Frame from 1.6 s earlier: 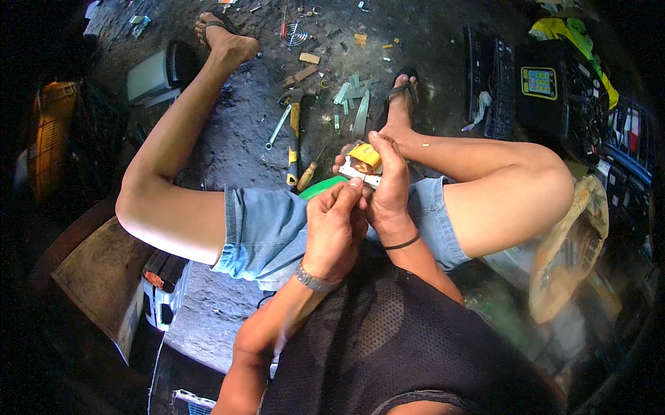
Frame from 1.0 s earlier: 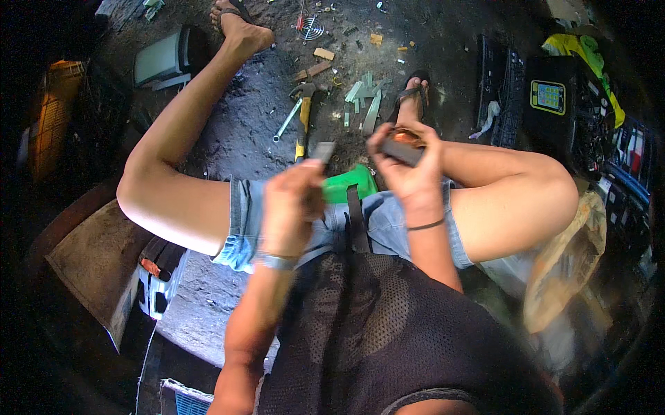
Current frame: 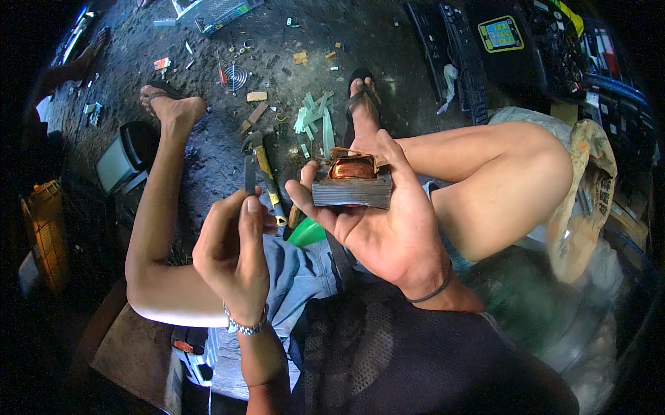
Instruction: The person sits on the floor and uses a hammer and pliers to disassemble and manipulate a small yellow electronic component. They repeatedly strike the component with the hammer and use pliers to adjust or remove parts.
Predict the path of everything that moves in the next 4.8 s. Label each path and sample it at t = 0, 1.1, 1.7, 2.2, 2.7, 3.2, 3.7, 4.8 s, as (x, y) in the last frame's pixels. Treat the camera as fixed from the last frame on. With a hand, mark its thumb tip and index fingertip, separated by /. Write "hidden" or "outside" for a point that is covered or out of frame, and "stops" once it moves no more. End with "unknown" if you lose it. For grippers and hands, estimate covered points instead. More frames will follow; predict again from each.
small transformer with yellow tape: (351, 182) (355, 194) (344, 205) (334, 100) (334, 95) (331, 81) (326, 73) (326, 73)
thin gray metal strip: (249, 174) (328, 234) (337, 236) (259, 177) (253, 175) (248, 174) (294, 44) hidden
hammer with yellow and black handle: (266, 176) (266, 176) (266, 176) (266, 176) (266, 176) (266, 176) (266, 176) (273, 112)
left hand: (253, 203)/(254, 194) (313, 255)/(309, 247) (320, 250)/(323, 246) (252, 188)/(251, 182) (254, 187)/(250, 182) (246, 177)/(235, 170) (281, 46)/(283, 29) (271, 139)/(263, 108)
right hand: (394, 130)/(335, 139) (404, 135)/(326, 166) (393, 145)/(330, 171) (347, 89)/(336, 92) (340, 94)/(348, 90) (325, 91)/(348, 71) (304, 44)/(299, 40) (324, 71)/(322, 66)

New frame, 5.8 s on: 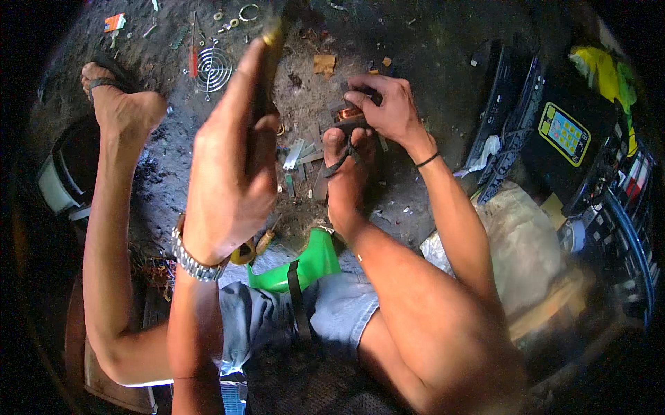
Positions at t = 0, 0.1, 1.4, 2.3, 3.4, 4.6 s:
hammer with yellow and black handle: (264, 88) (270, 83) (249, 193) hidden (251, 191) (227, 186)
red-handled screwdriver: (193, 56) (193, 56) (193, 56) (324, 79) (350, 76) (337, 71)
left hand: (260, 125)/(262, 44) (266, 125)/(269, 46) (236, 225)/(230, 218) (300, 72)/(286, 58) (254, 209)/(243, 187) (276, 84)/(292, 9)
right hand: (351, 94)/(351, 82) (352, 96)/(352, 85) (272, 163)/(272, 148) (328, 73)/(317, 44) (338, 86)/(333, 79) (331, 82)/(330, 82)

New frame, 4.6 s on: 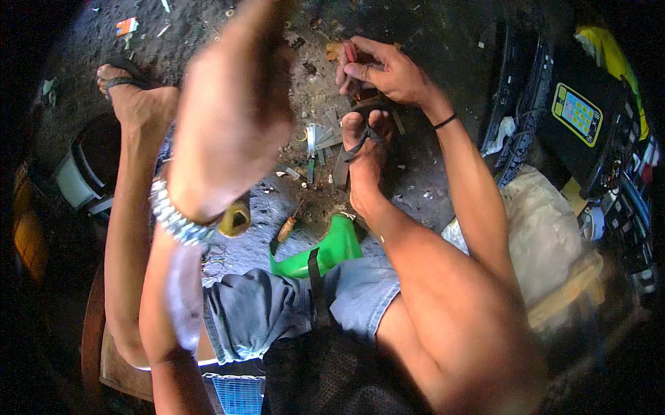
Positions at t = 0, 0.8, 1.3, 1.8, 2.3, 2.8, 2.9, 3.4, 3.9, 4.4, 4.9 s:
small transformer with yellow tape: (366, 95) (366, 95) (366, 95) (366, 95) (366, 95) (367, 74) (364, 77) (369, 88) (377, 121) (328, 118) hidden
hammer with yellow and black handle: (247, 156) (248, 97) (269, 84) (261, 171) (269, 173) (261, 182) stops
red-handled screwdriver: (350, 57) (355, 53) (355, 51) (370, 41) (411, 33) (402, 46) (401, 48) (408, 52) (408, 51) (258, 11) hidden
left hand: (292, 64)/outside (298, 55)/outside (281, 61)/(303, 12) (275, 176)/(257, 146) (279, 185)/(268, 163) (382, 110)/(329, 56) (383, 111)/(332, 54) (389, 115)/(336, 71) (369, 126)/(347, 74) (317, 130)/(295, 93) outside/(521, 397)
right hand: (346, 68)/(345, 69) (348, 62)/(342, 60) (346, 60)/(345, 62) (360, 36)/(356, 38) (392, 28)/(387, 30) (408, 43)/(407, 41) (406, 47)/(404, 46) (401, 46)/(395, 46) (396, 40)/(385, 49) (260, 28)/(276, 9) (325, 20)/(329, 1)

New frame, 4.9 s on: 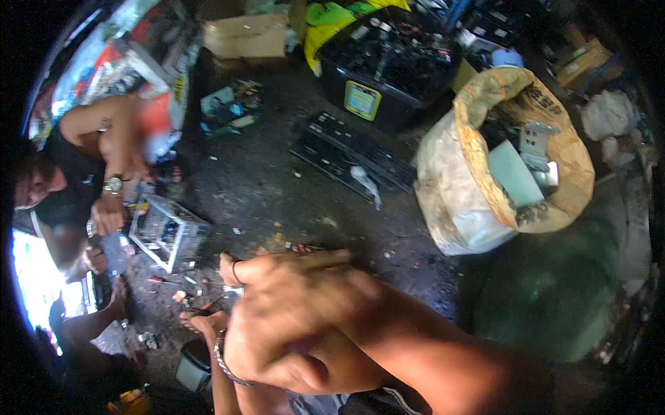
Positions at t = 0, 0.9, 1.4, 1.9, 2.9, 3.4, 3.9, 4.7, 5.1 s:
small transformer with yellow tape: hidden hidden (280, 296) (280, 296) (280, 296) (280, 296) (283, 283) (255, 365) (275, 344)
dark-handled pliers: hidden hidden hidden hidden hidden (137, 385) (137, 385) (294, 377) (306, 351)
left hand: (344, 316)/(352, 268) (296, 348)/(314, 337) (383, 381)/(440, 386) (334, 343)/(352, 344) (350, 363)/(371, 364) (264, 360)/(258, 347) (170, 414)/(145, 410) (265, 369)/(257, 352) (287, 345)/(285, 335)
right hand: (245, 247)/(241, 239) (231, 223)/(232, 220) (238, 226)/(241, 223) (269, 262)/(269, 259) (291, 280)/(293, 275) (287, 267)/(276, 244) (288, 269)/(295, 260) (290, 362)/(274, 321) (297, 294)/(269, 319)

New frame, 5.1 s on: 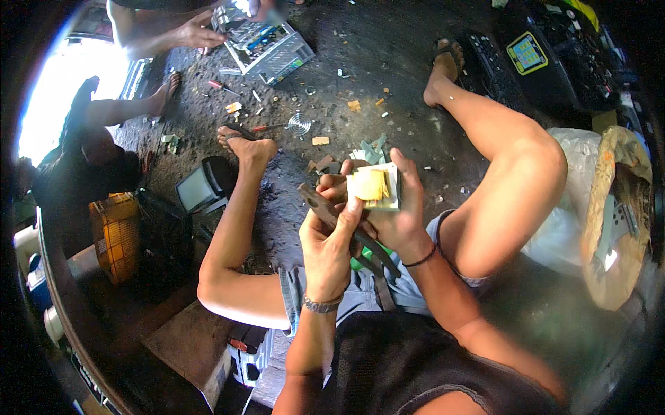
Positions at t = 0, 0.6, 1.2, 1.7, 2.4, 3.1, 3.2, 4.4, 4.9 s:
small transformer with yellow tape: (373, 187) (376, 177) (369, 183) (372, 187) (358, 195) (349, 215) (348, 214) (349, 214) (343, 231)
dark-handled pliers: (343, 225) (327, 246) (344, 250) (345, 241) (341, 251) (337, 262) (341, 261) (350, 263) (337, 276)
left hand: (347, 203)/(347, 191) (325, 284)/(312, 247) (336, 290)/(344, 256) (341, 281)/(345, 261) (339, 296)/(351, 270) (342, 282)/(342, 284) (344, 281)/(341, 286) (347, 265)/(352, 274) (334, 282)/(345, 285)
right hand: (395, 153)/(341, 163) (399, 151)/(363, 155) (393, 153)/(360, 155) (388, 164)/(363, 162) (363, 174)/(343, 178) (351, 196)/(336, 199) (352, 194)/(337, 197) (357, 184)/(344, 200) (349, 201)/(339, 217)

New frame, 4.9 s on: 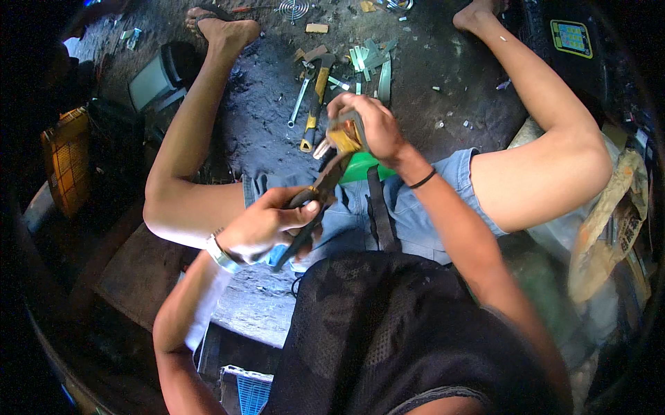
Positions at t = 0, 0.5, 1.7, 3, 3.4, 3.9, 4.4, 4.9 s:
small transformer with yellow tape: (346, 135) (345, 134) (351, 15) (371, 14) (363, 18) stops
hammer with yellow and black handle: (317, 98) (317, 98) (317, 98) (346, 43) (330, 41) (283, 68) (302, 104) (317, 133)
dark-handled pliers: (317, 192) (333, 196) (389, 32) (396, 36) (390, 28) (427, 63) (385, 94) (413, 97)
left hand: (321, 203)/(331, 207) (342, 197)/(350, 200) (365, 44)/(368, 50) (346, 64)/(327, 28) (333, 70)/(315, 39) (305, 82)/(273, 69) (352, 64)/(349, 63) (350, 88)/(343, 85)
right hand: (349, 99)/(331, 118) (347, 99)/(329, 114) (403, 46)/(404, 43) (409, 51)/(408, 41) (406, 59)/(409, 50) (427, 74)/(433, 80) (383, 103)/(398, 114) (409, 102)/(402, 114)

